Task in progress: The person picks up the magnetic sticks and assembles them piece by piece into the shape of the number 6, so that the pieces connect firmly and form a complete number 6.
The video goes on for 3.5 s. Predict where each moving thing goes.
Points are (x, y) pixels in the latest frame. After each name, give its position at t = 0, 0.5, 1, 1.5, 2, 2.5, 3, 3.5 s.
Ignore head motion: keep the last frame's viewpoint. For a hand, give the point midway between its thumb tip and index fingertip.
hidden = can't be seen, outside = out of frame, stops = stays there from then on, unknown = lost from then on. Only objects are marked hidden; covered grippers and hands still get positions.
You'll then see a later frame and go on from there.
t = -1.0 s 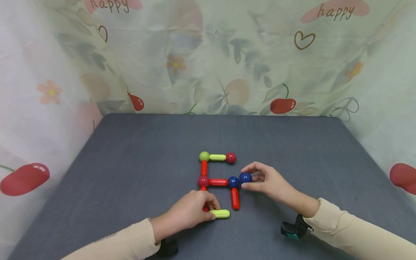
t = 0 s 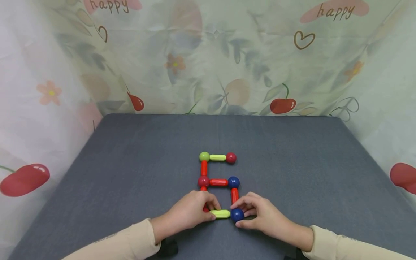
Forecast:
right hand: (232, 213) (232, 213) (232, 213) (232, 213) (231, 200) stops

